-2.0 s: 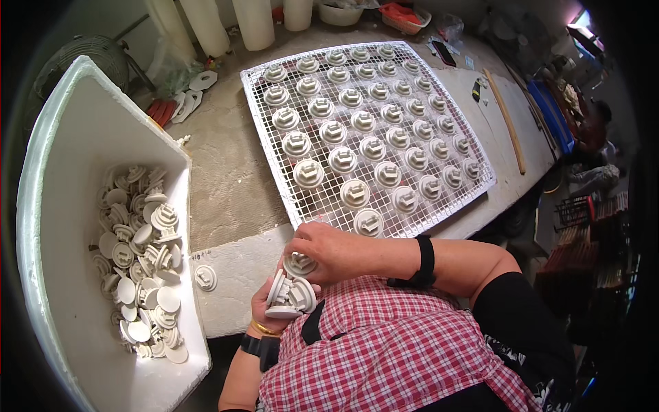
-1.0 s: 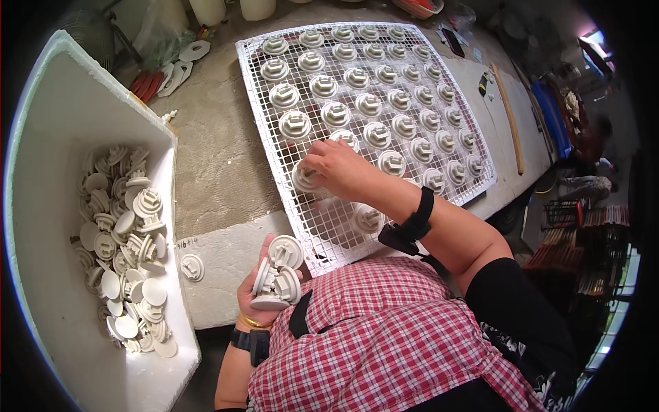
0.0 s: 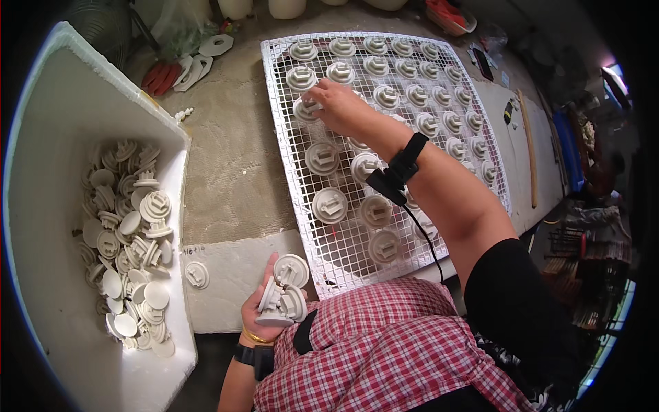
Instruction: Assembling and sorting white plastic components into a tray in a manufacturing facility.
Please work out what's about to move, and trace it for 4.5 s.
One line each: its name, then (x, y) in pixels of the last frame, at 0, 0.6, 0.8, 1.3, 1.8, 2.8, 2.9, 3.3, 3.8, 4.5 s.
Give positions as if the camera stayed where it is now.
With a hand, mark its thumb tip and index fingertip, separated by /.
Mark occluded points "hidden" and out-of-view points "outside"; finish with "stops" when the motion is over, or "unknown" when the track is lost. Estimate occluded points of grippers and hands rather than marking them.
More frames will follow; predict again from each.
bunch of white plastic components: (280, 303) (279, 304) (280, 302) (279, 301) (278, 302) (294, 316) (303, 323) (317, 328) (368, 325) (431, 299)
round white plastic component: (291, 271) (288, 272) (288, 271) (286, 271) (285, 272) (310, 284) (331, 301) (350, 304) (416, 302) (471, 256)
round white plastic component: (308, 108) (310, 122) stops
round white plastic component: (301, 77) (299, 83) (298, 92) stops
left hand: (259, 285)/(274, 256) (254, 286)/(271, 259) (253, 285)/(270, 258) (254, 286)/(268, 258) (253, 285)/(268, 258) (265, 297)/(294, 282) (281, 299)/(310, 284) (301, 305)/(331, 285) (353, 300)/(383, 290) (430, 274)/(436, 259)
right hand: (316, 112)/(307, 95) (308, 84)/(300, 75) (308, 87)/(300, 77) (306, 55)/(300, 45) (308, 57)/(297, 46) (348, 302)/(327, 275) (351, 311)/(328, 287) (371, 327)/(350, 297) (417, 325)/(405, 296) (472, 270)/(471, 240)

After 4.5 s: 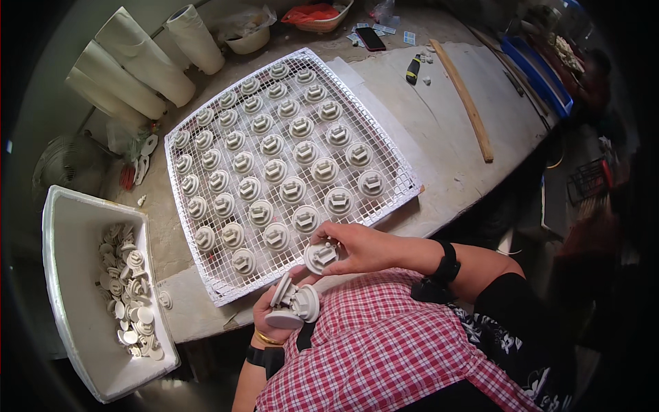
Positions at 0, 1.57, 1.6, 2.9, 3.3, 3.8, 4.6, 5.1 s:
bunch of white plastic components: (291, 304) (263, 309) (263, 309) (254, 319) (252, 316) (250, 314) (245, 308) (246, 304)
round white plastic component: (321, 256) (275, 274) (275, 274) (260, 284) (257, 284) (254, 282) (252, 279) (253, 275)
left hand: (271, 280)/(299, 265) (241, 297)/(262, 272) (239, 299)/(261, 274) (230, 308)/(243, 286) (227, 309)/(244, 287) (227, 309)/(243, 287) (224, 306)/(238, 283) (225, 302)/(241, 281)
right hand: (328, 271)/(316, 240) (368, 155)/(365, 137) (370, 153)/(367, 135) (264, 213)/(259, 201) (247, 156)/(243, 141) (243, 142)/(240, 130) (235, 106)/(232, 97) (235, 103)/(228, 97)

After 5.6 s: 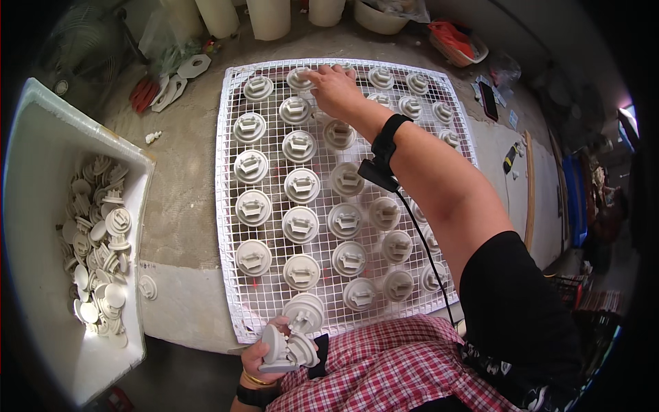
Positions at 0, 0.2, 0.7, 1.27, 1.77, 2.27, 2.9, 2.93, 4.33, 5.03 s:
bunch of white plastic components: (286, 350) (287, 348) (291, 349) (284, 358) (279, 365) (281, 367) (281, 368) (281, 369) (282, 382) (281, 376)
round white plastic component: (303, 316) (304, 315) (308, 317) (298, 324) (291, 331) (292, 333) (292, 333) (293, 334) (294, 351) (294, 345)
round white plastic component: (302, 185) (302, 185) (302, 185) (302, 185) (302, 185) (299, 176) (301, 171) stops
round white plastic component: (300, 225) (300, 225) (300, 225) (300, 225) (300, 225) (300, 225) (297, 211) stops
left hand: (260, 344)/(282, 318) (262, 342)/(285, 317) (265, 343)/(286, 318) (256, 356)/(280, 328) (252, 361)/(267, 332) (254, 363)/(270, 334) (254, 364)/(270, 334) (255, 364)/(270, 334) (256, 376)/(274, 347) (257, 370)/(277, 344)
right hand: (315, 92)/(302, 78) (316, 92)/(299, 77) (316, 94)/(306, 77) (299, 109)/(287, 93) (300, 132)/(296, 115) (307, 185)/(299, 162) (309, 220)/(296, 200) (309, 220)/(296, 199) (311, 302)/(297, 280) (333, 259)/(335, 212)

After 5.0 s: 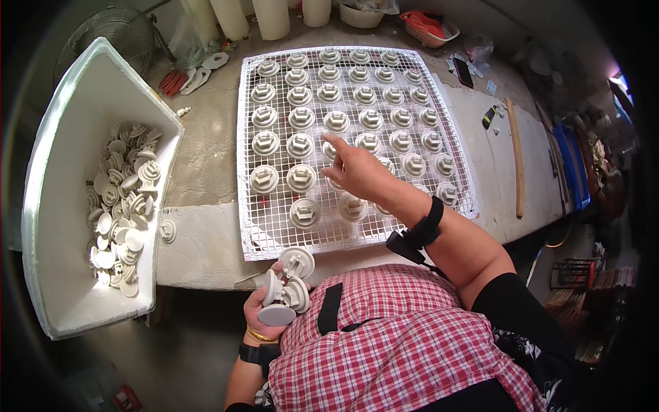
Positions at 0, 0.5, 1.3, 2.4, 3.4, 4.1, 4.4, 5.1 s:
left hand: (259, 288)/(281, 264) (257, 282)/(277, 260) (257, 275)/(277, 254) (255, 273)/(272, 254) stops
right hand: (326, 176)/(326, 140) (315, 135)/(320, 97) (317, 193)/(311, 180) (318, 139)/(308, 133) (312, 113)/(315, 84) (318, 107)/(304, 90) (314, 109)/(294, 95) (341, 92)/(335, 79)

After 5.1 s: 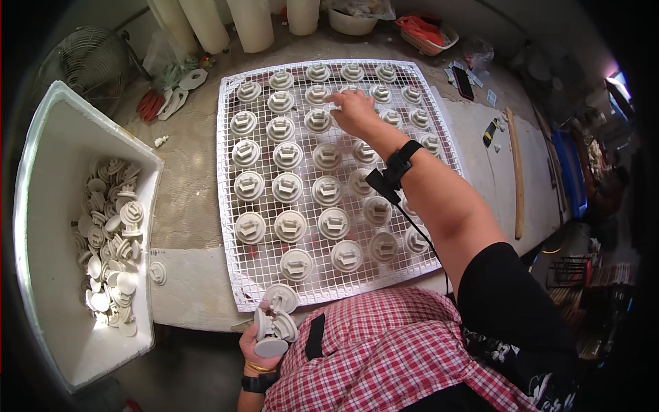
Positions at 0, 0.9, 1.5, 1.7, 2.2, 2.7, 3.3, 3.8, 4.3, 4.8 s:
right hand: (333, 116)/(326, 100) (333, 141)/(330, 130) (354, 265)/(349, 249) (346, 269)/(343, 255) (395, 248)/(390, 229) (386, 257)/(378, 240) (366, 152)/(366, 137) (360, 182)/(357, 162) (377, 196)/(374, 176) (376, 221)/(371, 206)

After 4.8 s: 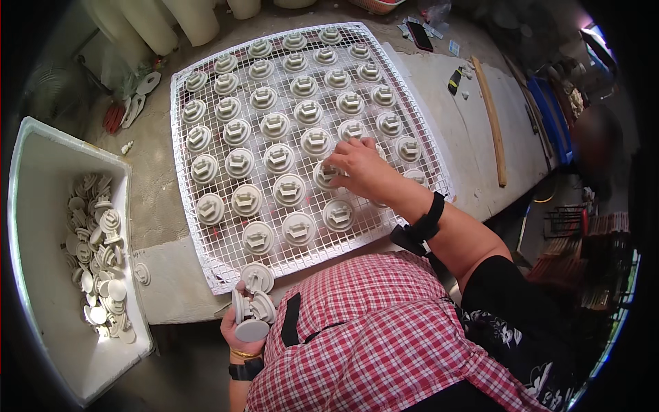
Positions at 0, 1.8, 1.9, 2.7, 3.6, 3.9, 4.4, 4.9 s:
bunch of white plastic components: (252, 314) (252, 314) (251, 313) (253, 314) (252, 311) (252, 313) (252, 312) (252, 297)
round white plastic component: (256, 279) (258, 277) (257, 276) (258, 275) (256, 275) (256, 276) (255, 276) (261, 259)
left hand: (229, 305)/(240, 282) (227, 304)/(240, 278) (226, 304)/(239, 278) (229, 304)/(242, 279) (227, 302)/(238, 279) (227, 304)/(238, 281) (227, 303)/(238, 279) (223, 288)/(239, 262)
right hand: (336, 182)/(328, 168) (375, 174)/(370, 154) (374, 176)/(369, 157) (357, 119)/(354, 97) (343, 92)/(333, 72) (336, 71)/(329, 49) (328, 70)/(321, 55) (294, 178)/(272, 154)

